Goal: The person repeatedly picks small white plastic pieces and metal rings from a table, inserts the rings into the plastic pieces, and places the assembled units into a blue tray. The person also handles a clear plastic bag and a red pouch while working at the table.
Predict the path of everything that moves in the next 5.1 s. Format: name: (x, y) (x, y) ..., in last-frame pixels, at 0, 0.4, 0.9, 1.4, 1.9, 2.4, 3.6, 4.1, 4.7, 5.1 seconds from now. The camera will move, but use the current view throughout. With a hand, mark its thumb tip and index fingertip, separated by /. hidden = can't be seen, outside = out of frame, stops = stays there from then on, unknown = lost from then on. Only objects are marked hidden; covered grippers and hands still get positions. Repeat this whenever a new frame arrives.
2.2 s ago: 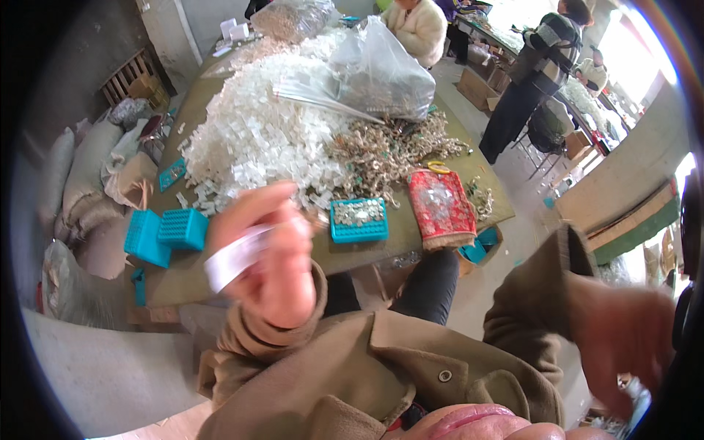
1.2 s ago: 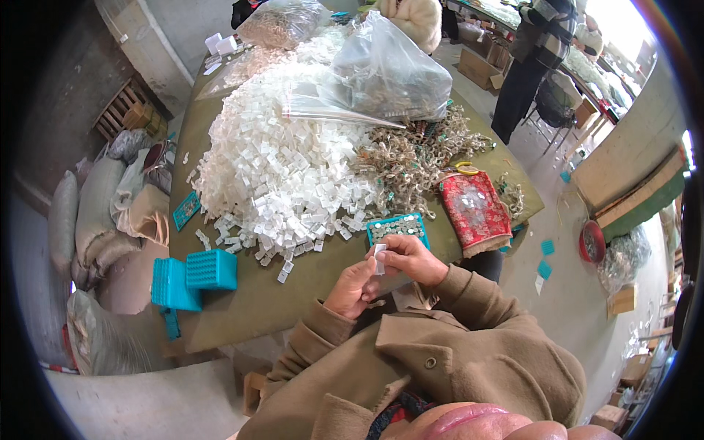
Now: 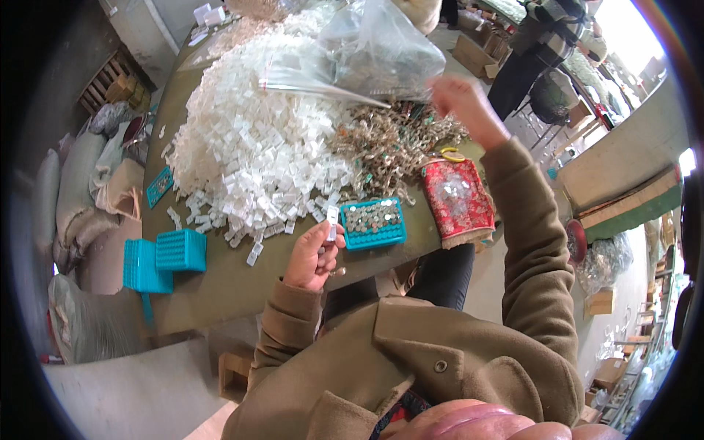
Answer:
white plastic battery case: (332, 223) (344, 229) (319, 238) (333, 233) (321, 224) (326, 228) (316, 207) (314, 215) (356, 230) (360, 233)
small white plastic case: hidden hidden (316, 263) (327, 263) (329, 251) (333, 255) (335, 227) (343, 231) hidden hidden
coiled LED wire string: hidden hidden hidden hidden hidden hidden (347, 177) (368, 228) (391, 249) (392, 252)
left hand: (323, 224)/(338, 231) (335, 226)/(347, 234) (314, 231)/(326, 238) (331, 234)/(343, 237) (334, 220)/(339, 226) (342, 227)/(350, 232) (334, 197)/(340, 189) (332, 200)/(344, 192) (376, 222)/(383, 224) (381, 235)/(381, 234)
right hand: (433, 82)/(434, 100) (388, 192)/(392, 200) (384, 163)/(384, 164) (382, 146)/(382, 140) (389, 135)/(385, 130) (387, 128)/(387, 126) (353, 166)/(351, 158) (367, 205)/(362, 199) (394, 228)/(385, 221) (403, 230)/(397, 218)

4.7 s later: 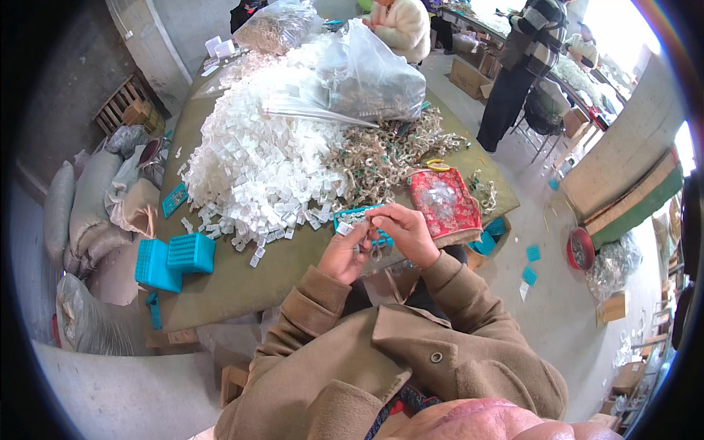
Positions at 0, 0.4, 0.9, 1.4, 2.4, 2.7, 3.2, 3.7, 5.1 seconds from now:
white plastic battery case: (344, 229) (348, 232) (344, 228) (357, 235) (370, 222) (372, 213) (360, 202) (360, 204) (330, 219)
coiled LED wire string: (375, 244) (377, 248) (371, 237) (382, 223) (392, 258) (385, 251) (373, 239) (370, 241) (349, 266)
left hand: (361, 221)/(368, 223) (367, 233)/(367, 233) (371, 227)/(367, 224) (377, 230)/(376, 227) (383, 231)/(378, 228) (374, 228)/(378, 218) (357, 218)/(355, 203) (353, 220)/(352, 204) (325, 223)/(333, 221)
right hand: (375, 223)/(368, 218) (385, 226)/(379, 215) (386, 222)/(388, 214) (386, 225)/(386, 222) (386, 230)/(385, 231) (384, 226)/(384, 225) (369, 219)/(366, 219) (364, 221)/(364, 222) (356, 235)/(357, 233)

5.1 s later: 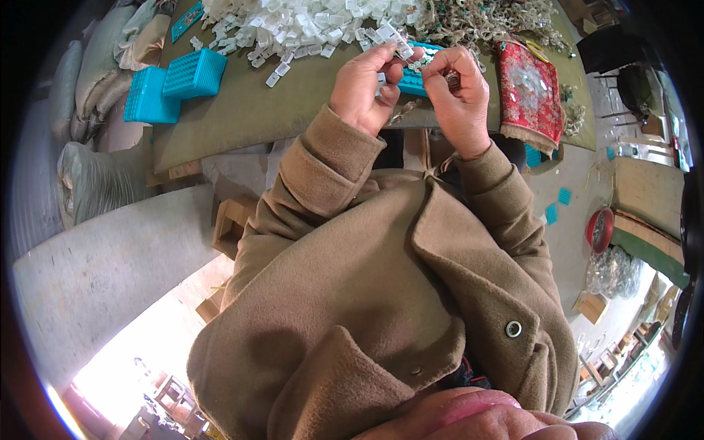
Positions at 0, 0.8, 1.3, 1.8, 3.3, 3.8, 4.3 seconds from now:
white plastic battery case: (396, 42) (389, 80) (425, 105) (429, 95) (423, 89) (429, 84) (433, 88)
small white plastic case: (381, 80) (375, 118) (405, 135) (407, 128) hidden hidden hidden
coiled LED wire string: (403, 111) (414, 112) (443, 138) (440, 130) (425, 130) (426, 124) (427, 135)
left hand: (387, 44)/(399, 46) (386, 90)/(397, 87) (424, 114)/(430, 113) (427, 103)/(435, 105) (419, 93)/(426, 101) (426, 98)/(432, 98) (429, 104)/(434, 101)
right hand: (428, 74)/(433, 71) (478, 87)/(476, 81) (464, 79)/(464, 73) (459, 81)/(456, 72) (450, 75)/(450, 69) (444, 94)/(446, 86) (444, 103)/(437, 96)

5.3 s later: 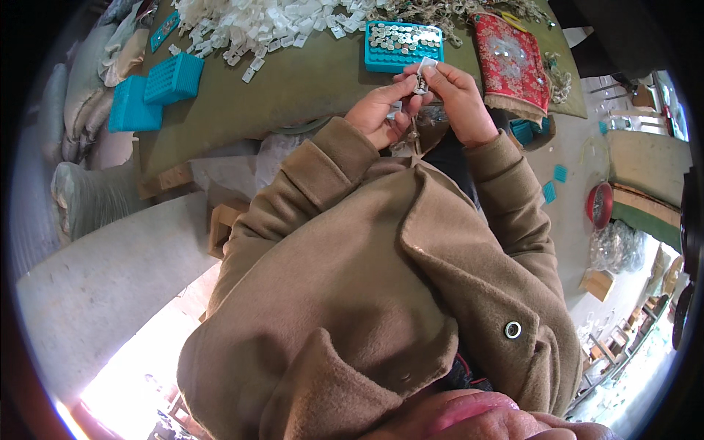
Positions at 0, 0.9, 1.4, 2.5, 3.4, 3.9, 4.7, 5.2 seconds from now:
white plastic battery case: (425, 75) (431, 78) (450, 98) (438, 92) (442, 90) (443, 92) (433, 97) (405, 80)
small white plastic case: (394, 110) (407, 103) hidden hidden hidden (419, 116) (407, 118) (370, 94)
coiled LED wire string: (411, 134) (433, 105) (452, 124) (430, 125) (433, 124) (435, 131) (424, 133) (401, 108)
left hand: (407, 77)/(422, 82) (404, 59)/(429, 83) (454, 94)/(461, 100) (432, 82)/(448, 92) (437, 78)/(446, 91) (435, 81)/(442, 92) (428, 86)/(430, 97) (401, 70)/(405, 78)
right hand: (427, 69)/(410, 72) (431, 86)/(425, 68) (513, 88)/(513, 84) (467, 101)/(470, 83) (461, 93)/(456, 87) (454, 95)/(455, 90) (442, 98)/(441, 95) (419, 77)/(416, 71)

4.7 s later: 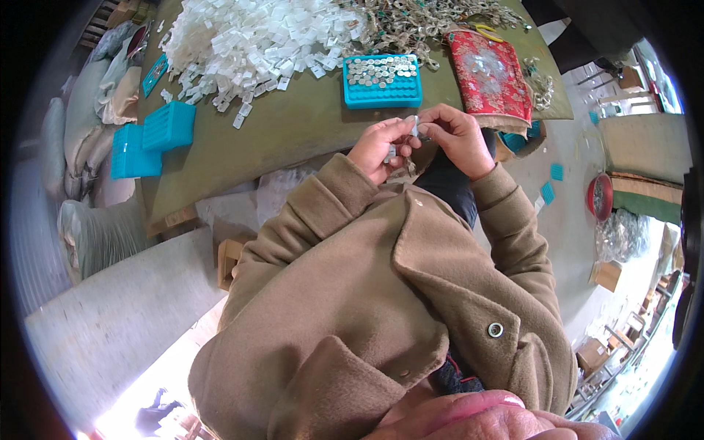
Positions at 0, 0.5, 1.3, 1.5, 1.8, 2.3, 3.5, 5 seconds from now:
white plastic battery case: (415, 126) (380, 109) hidden hidden hidden (279, 119) stops
small white plastic case: (391, 153) (354, 133) (301, 108) (289, 103) stops
coiled LED wire string: (408, 166) (383, 145) (255, 133) stops
coiled LED wire string: hidden hidden hidden (375, 19) (355, 22) (339, 85) (384, 108) (380, 120)
left hand: (408, 118)/(412, 128) (380, 106)/(385, 113) (307, 108)/(305, 94) (293, 105)/(291, 90) (313, 68)/(317, 51) (343, 64)/(354, 70) (381, 104)/(378, 102) (374, 102)/(373, 83)
right hand: (423, 127)/(422, 124) (397, 111)/(395, 105) (360, 21)/(359, 17) (374, 9)/(373, 5) (367, 4)/(358, 3) (366, 50)/(359, 44) (402, 88)/(403, 85) (389, 93)/(388, 91)

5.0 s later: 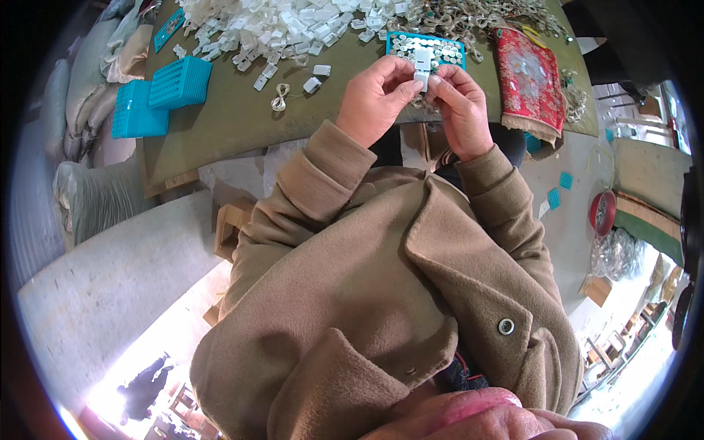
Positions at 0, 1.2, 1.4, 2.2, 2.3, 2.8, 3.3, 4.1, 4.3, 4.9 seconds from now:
coiled LED wire string: (422, 103) (416, 99) (417, 99) (418, 92) (415, 92) (382, 89) (416, 115) (416, 109) (417, 110) (409, 113)
white plastic battery case: (421, 68) (412, 63) (414, 59) (386, 55) (387, 59) (355, 64) (392, 87) (396, 77) (400, 76) (403, 78)
left hand: (421, 84)/(421, 63) (406, 72)/(410, 51) (409, 78)/(410, 59) (383, 61)/(395, 53) (380, 64)/(394, 56) (352, 74)/(363, 73) (393, 97)/(401, 93) (394, 91)/(402, 88) (398, 88)/(406, 86) (398, 94)/(402, 87)
right hand: (436, 77)/(436, 74) (419, 73)/(416, 74) (415, 70)/(414, 70) (419, 71)/(415, 52) (418, 72)/(415, 51) (447, 63)/(446, 58) (438, 63)/(437, 62) (431, 72)/(428, 65) (426, 75)/(430, 65) (412, 95)/(408, 90)

